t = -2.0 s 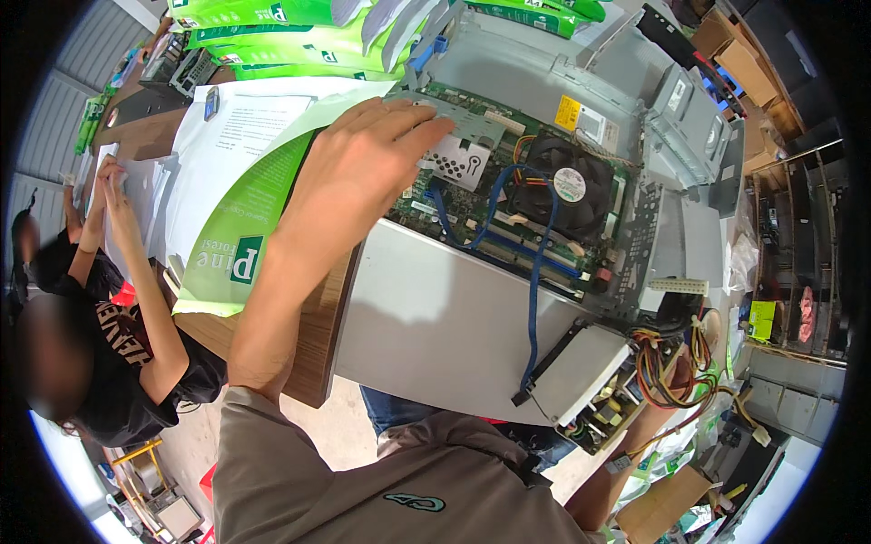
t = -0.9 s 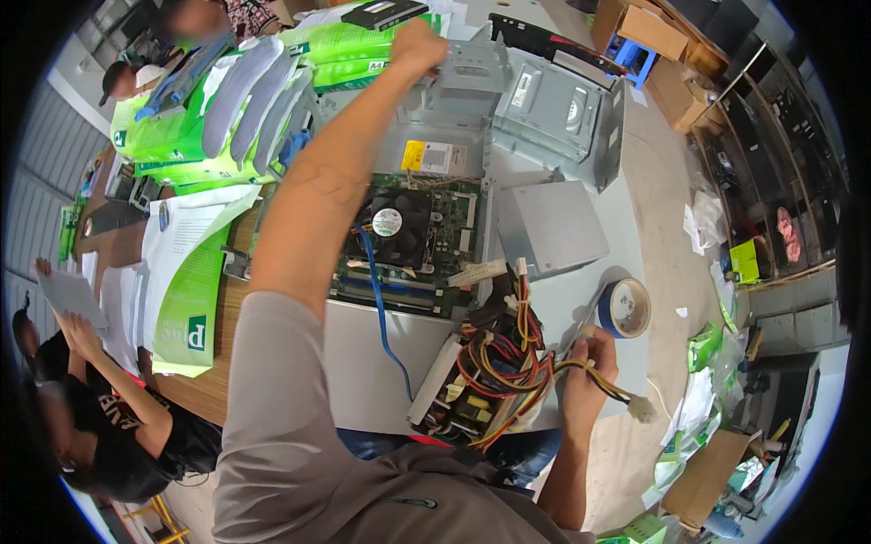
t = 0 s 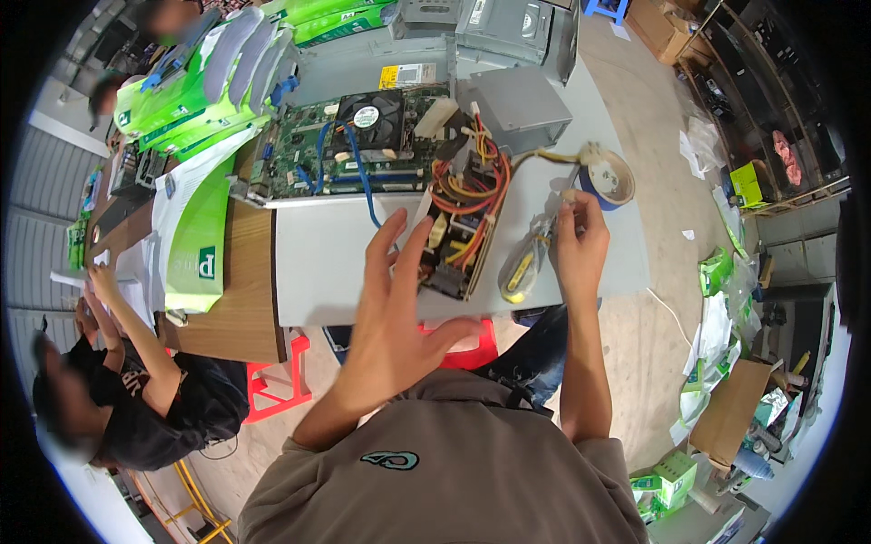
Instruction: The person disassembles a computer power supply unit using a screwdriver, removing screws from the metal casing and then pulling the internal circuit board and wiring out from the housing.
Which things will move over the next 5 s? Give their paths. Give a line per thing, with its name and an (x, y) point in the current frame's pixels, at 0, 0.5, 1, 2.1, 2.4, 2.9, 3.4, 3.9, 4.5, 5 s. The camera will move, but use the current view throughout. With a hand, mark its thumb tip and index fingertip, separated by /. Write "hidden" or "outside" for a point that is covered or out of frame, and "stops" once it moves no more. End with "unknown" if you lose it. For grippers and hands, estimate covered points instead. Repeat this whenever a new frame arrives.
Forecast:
open power supply unit with coloured wires: (460, 231) (424, 237) (408, 249) (409, 225) (409, 245) (416, 259) (406, 265) (412, 267) (434, 261) (438, 262)
white insulating sheet: (419, 218) (446, 252) (415, 268) (410, 232) (417, 277) (421, 294) (414, 304) hidden hidden hidden
left hand: (480, 318)/(425, 219) (415, 279)/(370, 219) (371, 285)/(335, 185) (358, 242)/(344, 178) (376, 285)/(341, 192) (381, 306)/(339, 215) (366, 328)/(328, 230) (403, 332)/(341, 249) (451, 327)/(355, 281) (442, 321)/(360, 281)
right hand: (565, 207)/(569, 198) (563, 201)/(565, 190) (566, 195)/(568, 182) (570, 198)/(570, 184) (570, 201)/(569, 188) (568, 202)/(570, 187) (572, 198)/(574, 186) (577, 200)/(580, 183) (567, 208)/(571, 188) (564, 209)/(569, 186)

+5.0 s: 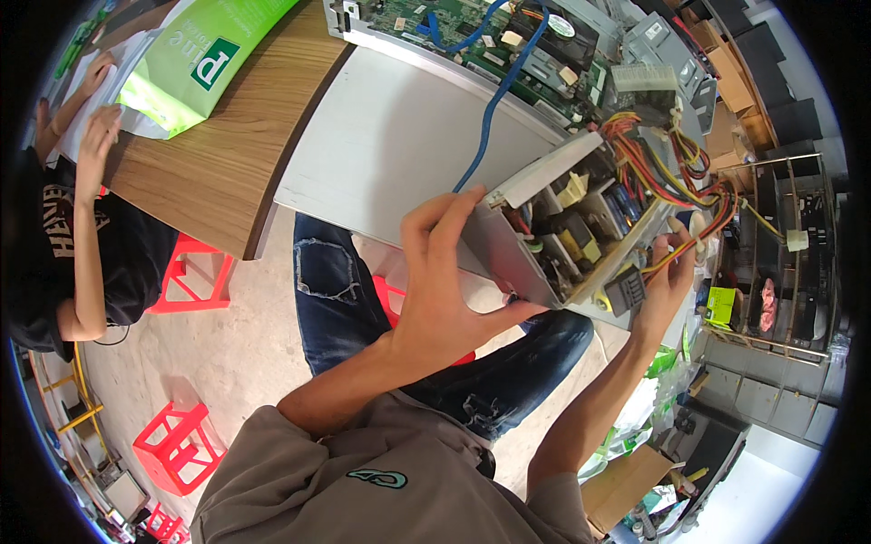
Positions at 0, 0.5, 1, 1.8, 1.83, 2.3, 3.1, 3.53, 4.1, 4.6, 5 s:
open power supply unit with coloured wires: (574, 224) (567, 217) (562, 212) (586, 210) (589, 211) (602, 225) (562, 178) (563, 183) (563, 183) (558, 191) (569, 197)
white insulating sheet: hidden hidden hidden (587, 226) (588, 225) (583, 224) (506, 180) (540, 198) (544, 205) (515, 192) (502, 211)
left hand: (521, 297)/(479, 192) (556, 309)/(461, 175) (554, 281)/(475, 162) (525, 296)/(562, 268) (527, 298)/(566, 271) (554, 278)/(561, 273) (452, 222)/(440, 178) (468, 227)/(452, 187) (482, 230)/(460, 192) (510, 270)/(480, 252) (515, 317)/(511, 286)
right hand: (659, 242)/(669, 224) (661, 237)/(670, 222) (661, 237)/(671, 222) (657, 238)/(667, 221) (657, 238)/(667, 221) (656, 242)/(669, 221) (656, 241)/(665, 223) (658, 237)/(669, 222) (659, 237)/(670, 221) (655, 241)/(665, 224) (641, 247)/(642, 237)

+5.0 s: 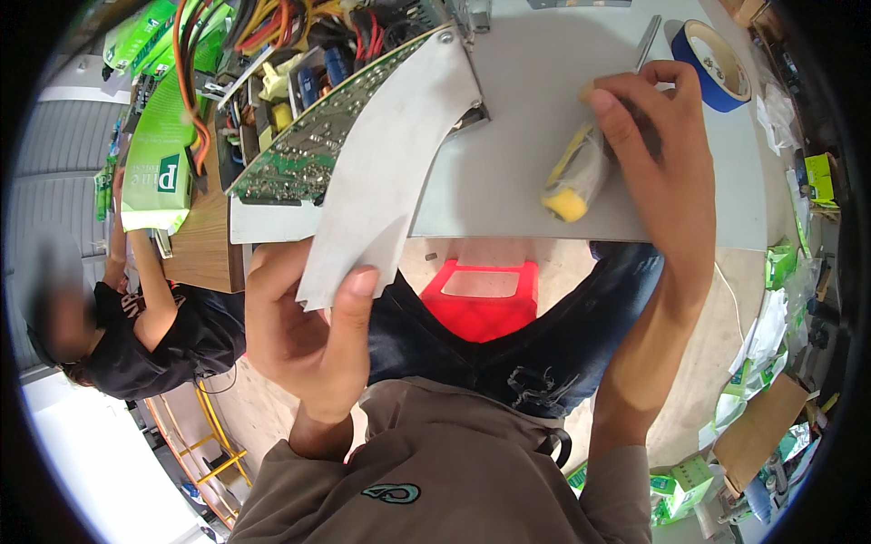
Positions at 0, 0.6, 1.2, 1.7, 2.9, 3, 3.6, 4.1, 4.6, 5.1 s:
open power supply unit with coloured wires: (351, 109) (357, 104) (357, 104) (357, 104) (367, 93) (367, 92) (279, 115) (301, 83) (300, 76) (298, 85)
yellow screwdriver with plastic-wrapped handle: (596, 139) (596, 139) (596, 139) (596, 139) (596, 139) (596, 139) (637, 121) (613, 252) (578, 302) (586, 324)
white insulating sheet: (388, 156) (433, 188) (303, 215) (282, 242) (420, 188) (409, 193) (323, 138) (256, 190) hidden hidden
left hand: (365, 275)/(317, 244) (518, 323)/(503, 306) (598, 291)/(603, 262) (577, 296)/(583, 268) (316, 164)/(233, 103) (317, 167)/(233, 101) (388, 280)/(359, 239) (435, 62)/(450, 13) (427, 54)/(449, 13) (425, 60)/(454, 21)
right hand: (602, 101)/(607, 87) (583, 196)/(616, 119) (606, 179)/(610, 119) (614, 255)/(642, 201) (657, 196)/(693, 136) (660, 201)/(690, 136) (613, 194)/(632, 125) (595, 338)/(642, 264) (555, 393)/(603, 306) (616, 441)/(569, 331)

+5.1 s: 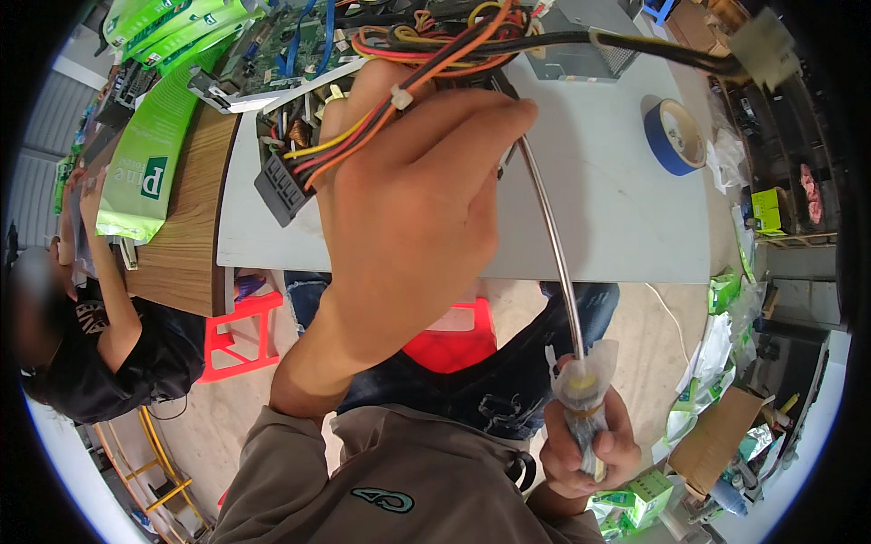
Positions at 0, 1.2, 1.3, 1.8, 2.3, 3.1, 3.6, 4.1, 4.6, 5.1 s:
open power supply unit with coloured wires: (374, 129) (376, 124) (375, 125) (377, 119) (375, 120) (388, 126) (395, 123) (395, 123) (388, 116) (383, 120)
yellow screwdriver with plastic-wrapped handle: (577, 347) (592, 348) (613, 340) (620, 341) (609, 346) (614, 344) (614, 330) (622, 319) (616, 324) (607, 325)
white insulating sheet: hidden (307, 206) (306, 207) (306, 205) (303, 205) (320, 202) (376, 180) (404, 182) (404, 176) (403, 162)
left hand: (483, 133)/(519, 109) (476, 113)/(500, 79) (476, 112)/(501, 78) (475, 112)/(499, 78) (476, 111)/(500, 76) (478, 112)/(499, 78) (361, 264)/(340, 242) (349, 220)/(315, 214) (335, 214)/(313, 209) (332, 187)/(297, 157)
right hand: (608, 431)/(557, 355) (642, 447)/(656, 374) (677, 437)/(670, 368) (599, 430)/(663, 411) (623, 460)/(679, 414) (618, 438)/(675, 416) (661, 425)/(678, 383) (673, 410)/(682, 373) (667, 413)/(680, 374) (651, 422)/(671, 380)

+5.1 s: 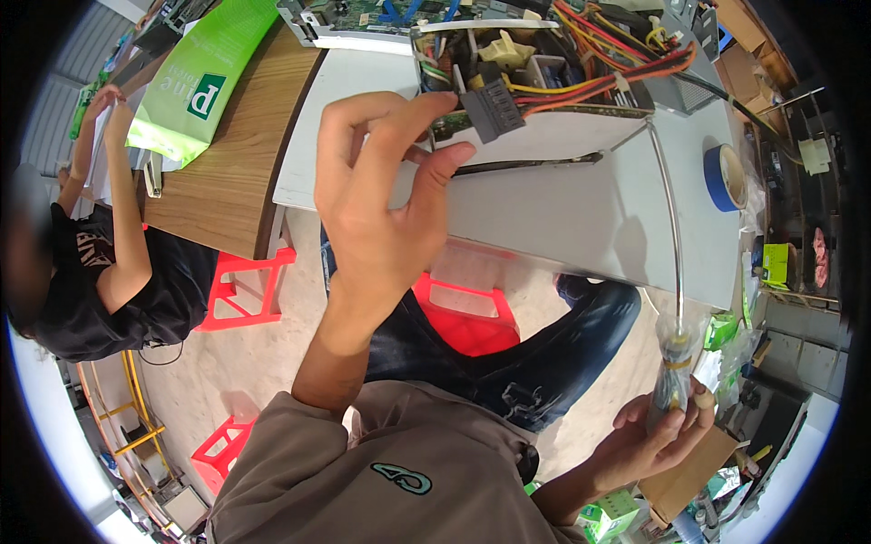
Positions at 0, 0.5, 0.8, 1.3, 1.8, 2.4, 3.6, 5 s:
open power supply unit with coloured wires: (528, 92) (538, 98) (528, 94) (646, 129) (567, 83) (560, 87) (558, 90) (538, 82)
yellow screwdriver with plastic-wrapped handle: (679, 320) (668, 310) (658, 315) (649, 310) (637, 308) (622, 300) (609, 300) (603, 292)
white insulating sheet: (544, 137) (558, 129) (549, 125) (648, 157) (615, 130) (607, 133) (603, 134) hidden
left hand: (456, 141)/(444, 99) (459, 149)/(492, 76) (469, 148)/(489, 73) (583, 184)/(665, 83) (637, 105)/(655, 100) (628, 118)/(657, 97) (636, 110)/(651, 101) (627, 108)/(656, 84)
right hand: (688, 414)/(697, 385) (679, 415)/(689, 378) (634, 398)/(686, 390) (642, 407)/(674, 386) (617, 387)/(650, 405) (611, 381)/(643, 394) (631, 386)/(635, 347) (625, 368)/(635, 351)

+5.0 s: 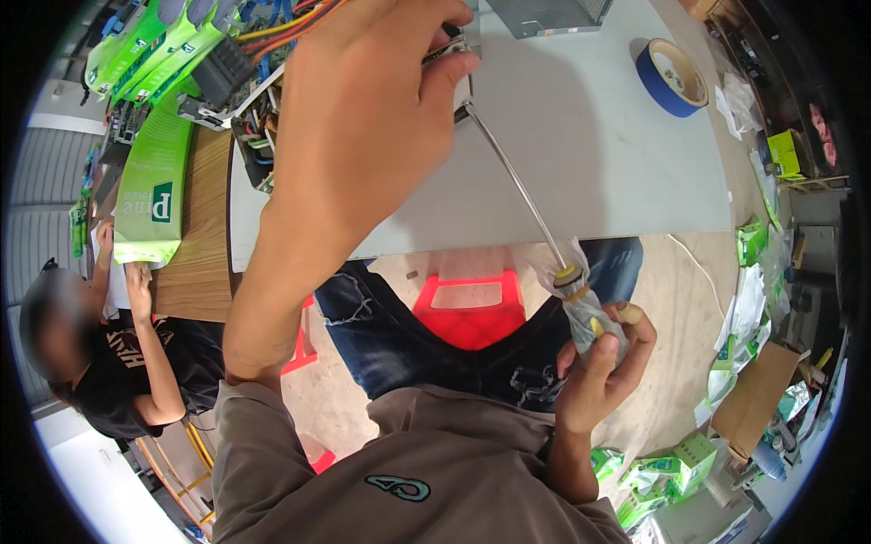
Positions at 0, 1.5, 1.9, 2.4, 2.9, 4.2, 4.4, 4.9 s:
open power supply unit with coloured wires: (347, 95) (343, 100) (383, 74) (401, 75) (402, 83) (404, 93) (410, 91) (416, 82)
yellow screwdriver with plastic-wrapped handle: (558, 258) (546, 279) (498, 292) (491, 303) (506, 291) (524, 299) (537, 290) (547, 295)
left hand: (459, 60)/(471, 16) (464, 72)/(458, 35) (432, 88)/(423, 47) (408, 96)/(385, 50) (401, 83)/(389, 52) (394, 91)/(393, 63) (396, 102)/(399, 79) (391, 115)/(383, 98)
right hand: (602, 338)/(619, 312) (531, 350)/(588, 331) (529, 367)/(540, 337) (501, 376)/(544, 343) (510, 366)/(572, 340) (530, 372)/(571, 356) (543, 365)/(582, 351) (554, 361)/(597, 349)

